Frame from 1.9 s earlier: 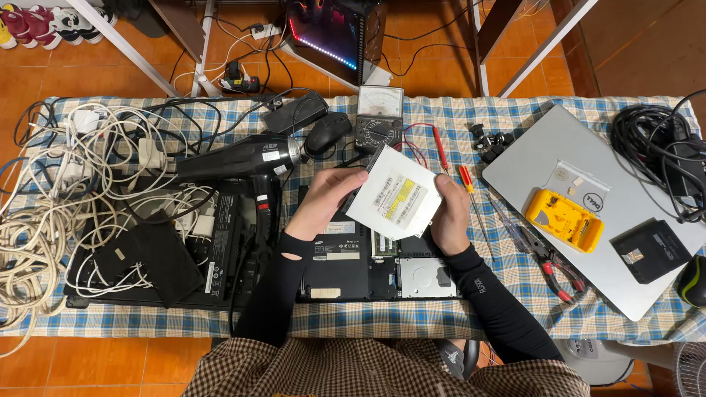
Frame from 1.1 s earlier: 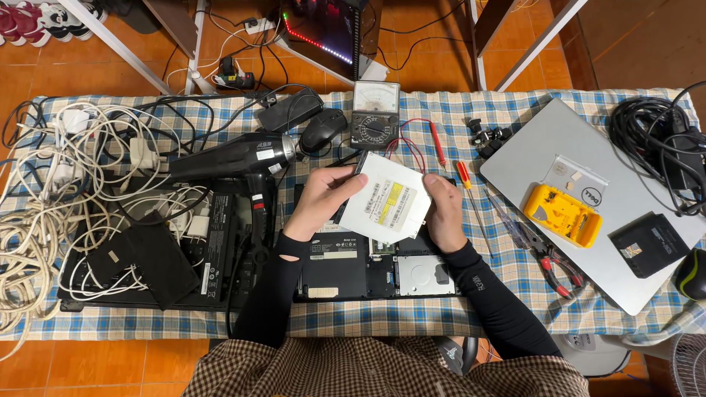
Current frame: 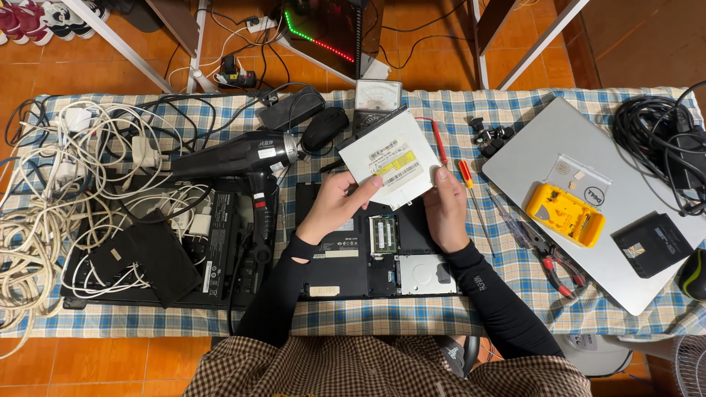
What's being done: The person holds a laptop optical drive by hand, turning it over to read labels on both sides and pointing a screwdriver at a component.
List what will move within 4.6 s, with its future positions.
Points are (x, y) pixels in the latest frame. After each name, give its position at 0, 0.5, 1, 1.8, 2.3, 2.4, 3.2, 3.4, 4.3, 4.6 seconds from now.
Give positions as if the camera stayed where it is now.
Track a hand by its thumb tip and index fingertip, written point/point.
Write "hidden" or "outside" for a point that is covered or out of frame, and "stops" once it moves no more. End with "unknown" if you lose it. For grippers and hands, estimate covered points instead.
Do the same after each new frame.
silver laptop optical drive: (390, 160) (392, 161) (392, 165) (388, 170) (388, 170) (388, 170) (395, 200) (397, 202) (399, 198) (397, 196)
left hand: (378, 184)/(383, 190) (377, 184)/(380, 194) (374, 180)/(380, 186) (376, 182)/(383, 179) (376, 182)/(385, 178) (376, 184)/(385, 178) (384, 198)/(389, 197) (387, 199)/(391, 199) (375, 180)/(369, 200) (373, 179)/(371, 196)
right hand: (444, 170)/(419, 169) (431, 176)/(416, 158) (425, 180)/(414, 160) (422, 184)/(414, 174) (420, 185)/(410, 172) (420, 185)/(410, 171) (428, 173)/(408, 175) (429, 173)/(410, 176) (432, 172)/(412, 176) (422, 178)/(409, 168)

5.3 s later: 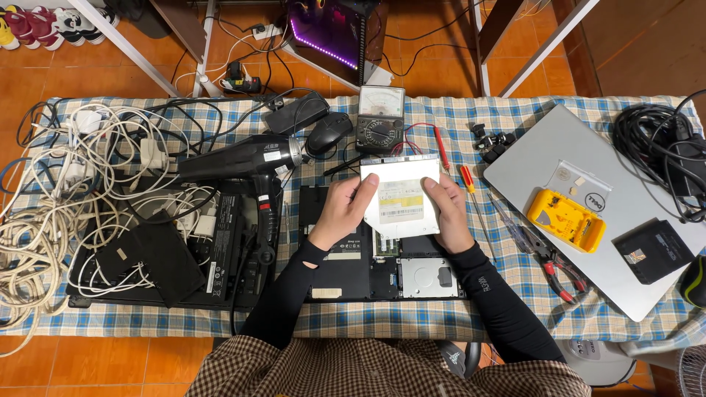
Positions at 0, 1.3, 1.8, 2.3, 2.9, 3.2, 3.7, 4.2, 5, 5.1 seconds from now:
silver laptop optical drive: (400, 197) (391, 182) (388, 177) (391, 171) stops
left hand: (376, 179)/(369, 200) (363, 170)/(373, 181) (359, 170)/(371, 179) (363, 174)/(371, 190) (373, 179)/(382, 183) (375, 180)/(384, 178) stops
right hand: (429, 182)/(414, 175) (423, 188)/(405, 181) (426, 188)/(406, 180) (424, 188)/(407, 188) (424, 189)/(406, 187) (425, 187)/(408, 186) (425, 188)/(409, 185) (426, 187)/(409, 184) stops

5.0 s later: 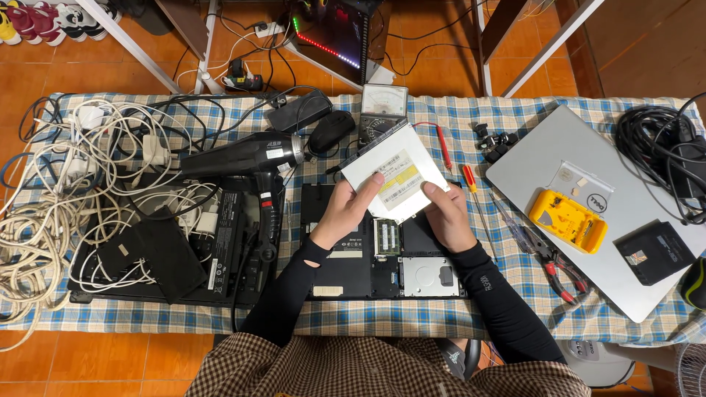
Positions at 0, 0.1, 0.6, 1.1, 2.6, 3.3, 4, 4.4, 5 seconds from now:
silver laptop optical drive: (395, 173) (395, 172) (394, 173) (395, 172) (395, 173) (394, 175) (403, 173) (398, 186) (399, 188)
left hand: (379, 180)/(389, 178) (378, 181)/(389, 178) (379, 180)/(390, 176) (378, 181)/(389, 177) (379, 182)/(389, 179) (377, 182)/(388, 179) (361, 169)/(378, 176) (369, 178)/(377, 173) (369, 178)/(375, 178)

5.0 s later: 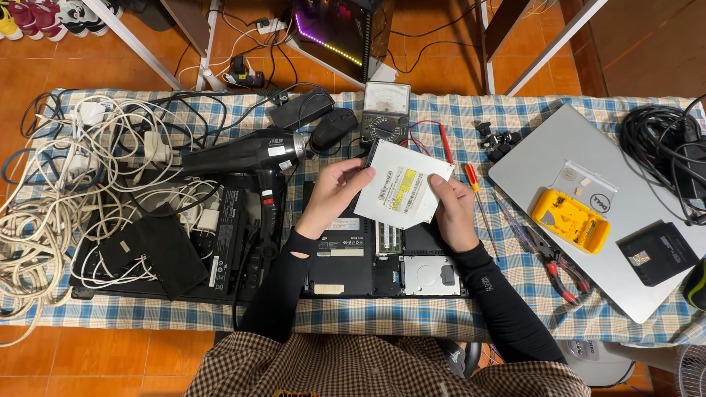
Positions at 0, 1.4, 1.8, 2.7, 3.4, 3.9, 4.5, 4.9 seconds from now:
silver laptop optical drive: (402, 183) (400, 188) (402, 185) (409, 167) (403, 166) (369, 148) (362, 149) (358, 149)
screwdriver with yellow and red handle: (480, 198) (480, 198) (480, 198) (480, 198) (480, 198) (480, 198) (475, 200) (511, 165)
right hand: (439, 181)/(421, 178) (435, 181)/(419, 182) (436, 179)/(420, 181) (450, 166)/(428, 165) (440, 182)/(425, 186) (519, 225)/(522, 212) (467, 183)/(473, 172) (524, 146)/(519, 142)

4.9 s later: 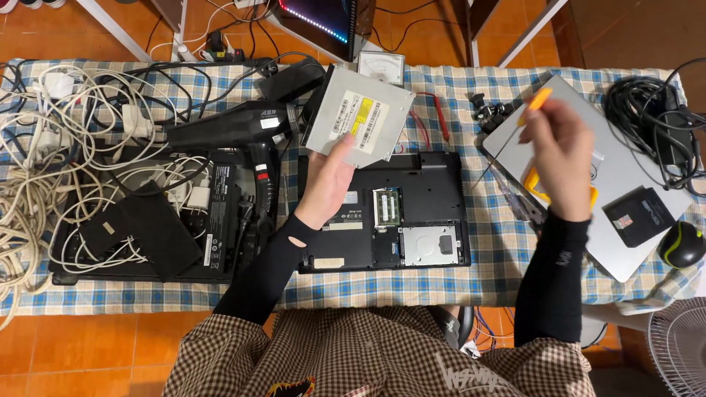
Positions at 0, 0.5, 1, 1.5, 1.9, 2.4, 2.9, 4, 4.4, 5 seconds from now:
silver laptop optical drive: (359, 116) (356, 113) (353, 113) (353, 117) (351, 131) (349, 134) (350, 140) (334, 150) (332, 151) (344, 142)
screwdriver with yellow and red handle: (514, 131) (525, 86) (595, 70) (626, 110) (660, 133) (656, 156) (679, 184) (658, 187) (676, 181) (685, 184)
left hand: (347, 141)/(353, 118) (354, 148)/(354, 124) (351, 146)/(352, 124) (351, 148)/(352, 127) (345, 161)/(346, 142) (345, 164)/(347, 144) (345, 167)/(341, 144) (340, 179)/(344, 172) (335, 183)/(341, 172) (347, 182)/(343, 149)
right hand: (531, 112)/(525, 107) (561, 61)/(581, 37) (639, 75)/(652, 51) (664, 128)/(635, 121) (696, 155)/(668, 147) (694, 178)/(668, 172) outside outside outside outside

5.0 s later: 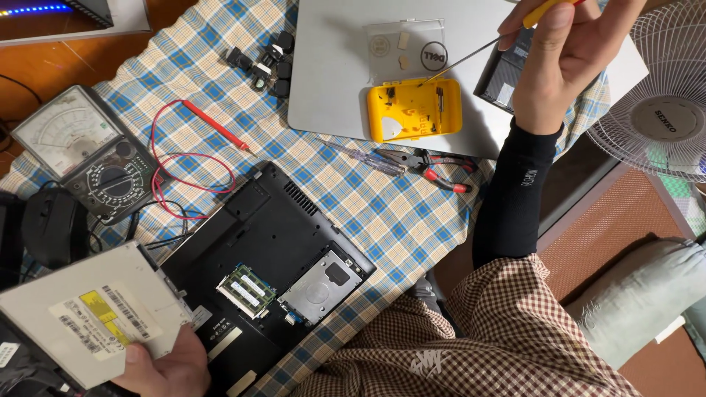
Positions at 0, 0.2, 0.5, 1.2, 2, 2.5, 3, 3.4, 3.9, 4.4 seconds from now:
silver laptop optical drive: (97, 315) (56, 329) (99, 283) (102, 281) (98, 285) (93, 273) (96, 260) (95, 274) (96, 270) (98, 265)
screwdriver with yellow and red handle: (510, 32) (483, 14) (490, 22) (473, 17) (476, 11) outside (438, 15) (293, 112) (282, 137) (272, 141)
left hand: (153, 341)/(101, 330) (110, 352)/(38, 333) (126, 318)/(90, 290) (125, 316)/(109, 285) (124, 317)/(104, 287) (120, 313)/(108, 275) (128, 294)/(150, 276) (126, 308)/(151, 287) (127, 303)/(148, 283) (124, 300)/(143, 273)
right hand: (553, 11)/outside outside (527, 23)/(498, 34) (504, 26)/(474, 38) (506, 28)/(478, 35) (519, 24)/(494, 30) outside/(468, 15) (334, 87)/(346, 30) (314, 125)/(323, 72) (298, 127)/(307, 77)

